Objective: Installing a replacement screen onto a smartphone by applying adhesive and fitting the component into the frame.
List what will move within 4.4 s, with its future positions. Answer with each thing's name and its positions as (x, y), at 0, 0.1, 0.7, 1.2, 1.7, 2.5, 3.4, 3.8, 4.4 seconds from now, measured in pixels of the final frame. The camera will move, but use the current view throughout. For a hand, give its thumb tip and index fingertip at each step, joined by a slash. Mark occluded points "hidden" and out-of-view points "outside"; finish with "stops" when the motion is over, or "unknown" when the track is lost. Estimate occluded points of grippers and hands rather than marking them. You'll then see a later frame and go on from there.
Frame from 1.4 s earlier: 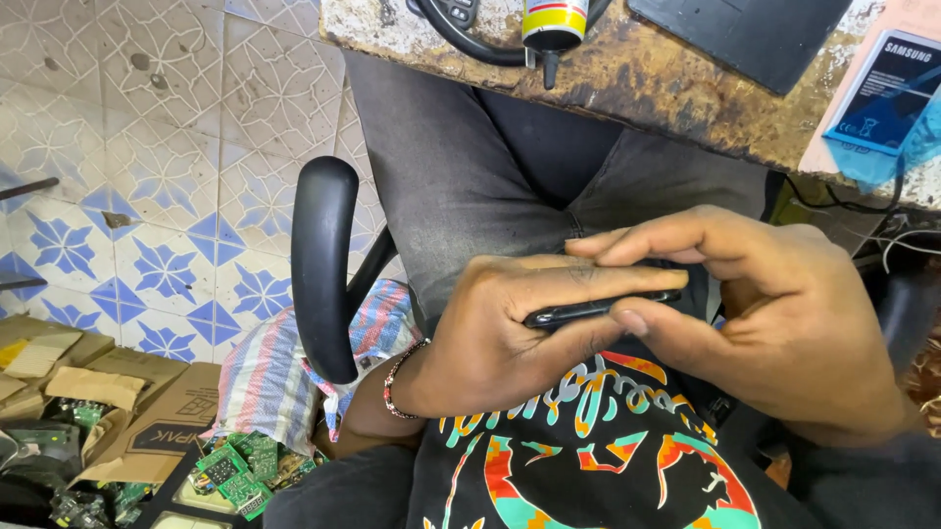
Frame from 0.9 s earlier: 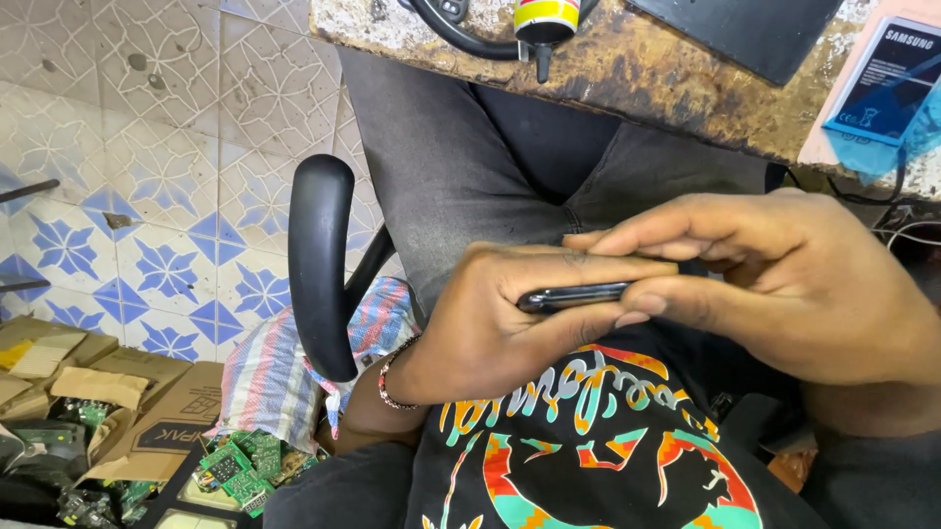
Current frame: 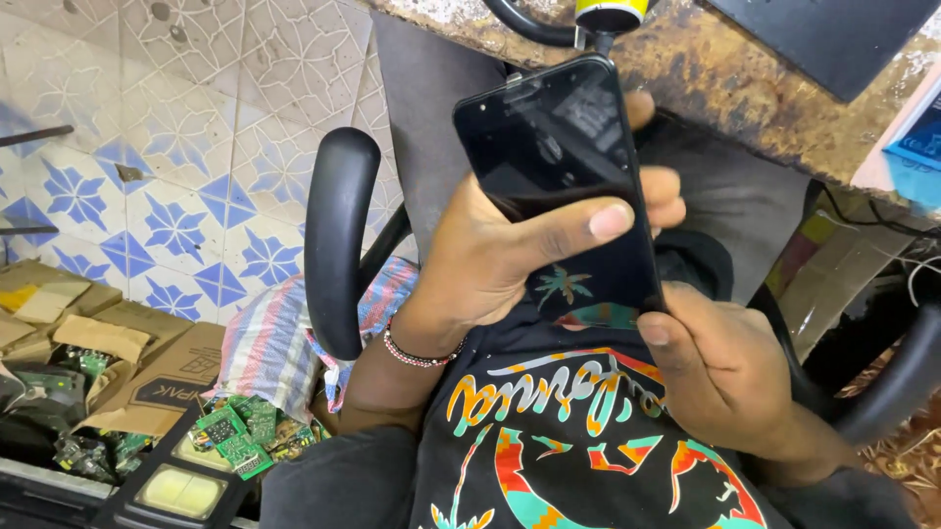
black smartphone: (566, 191) (571, 191) (570, 204) (594, 226) (675, 285) (670, 284) (640, 291) (624, 247) (593, 277)
left hand: (613, 209)/(629, 106) (631, 224)/(654, 150) (639, 247)/(666, 224) (673, 282)/(688, 248) (692, 333)/(656, 329) (676, 362)/(692, 264) (583, 283)/(634, 241) (523, 219)/(579, 129) (572, 240)/(578, 181)
right hand: (655, 323)/(670, 350) (662, 326)/(669, 347) (665, 317)/(695, 372) (690, 276)/(679, 218) (705, 304)/(697, 222) (725, 252)/(721, 222) (720, 297)/(707, 262) (725, 279)/(705, 239) (674, 347)/(655, 281)

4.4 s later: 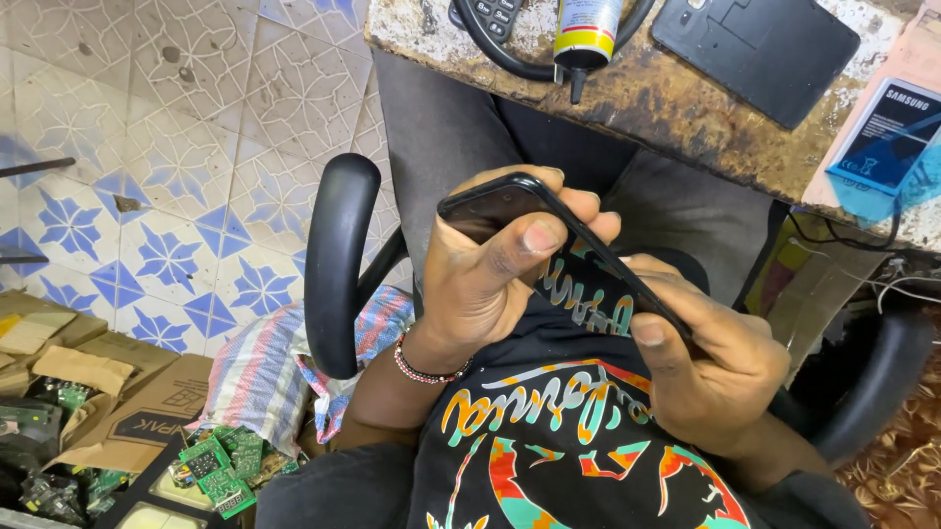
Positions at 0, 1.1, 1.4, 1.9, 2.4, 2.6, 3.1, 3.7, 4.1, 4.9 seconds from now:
black smartphone: (573, 264) (603, 292) (613, 277) (612, 290) (603, 290) (597, 292) (582, 284) (593, 286) (573, 303) (539, 256)
left hand: (553, 227)/(558, 180) (658, 314)/(670, 271) (660, 307)/(667, 259) (650, 322)/(669, 277) (643, 325)/(660, 291) (632, 325)/(650, 303) (633, 321)/(634, 316) (629, 324)/(652, 296) (620, 341)/(625, 324) (544, 203)/(585, 186)
right hand: (646, 324)/(630, 273) (701, 304)/(663, 236) (678, 278)/(689, 249) (678, 294)/(677, 273) (654, 297)/(664, 288) (676, 309)/(642, 255) (660, 384)/(625, 286) (659, 409)/(638, 295) (638, 417)/(603, 299) (612, 341)/(640, 369)

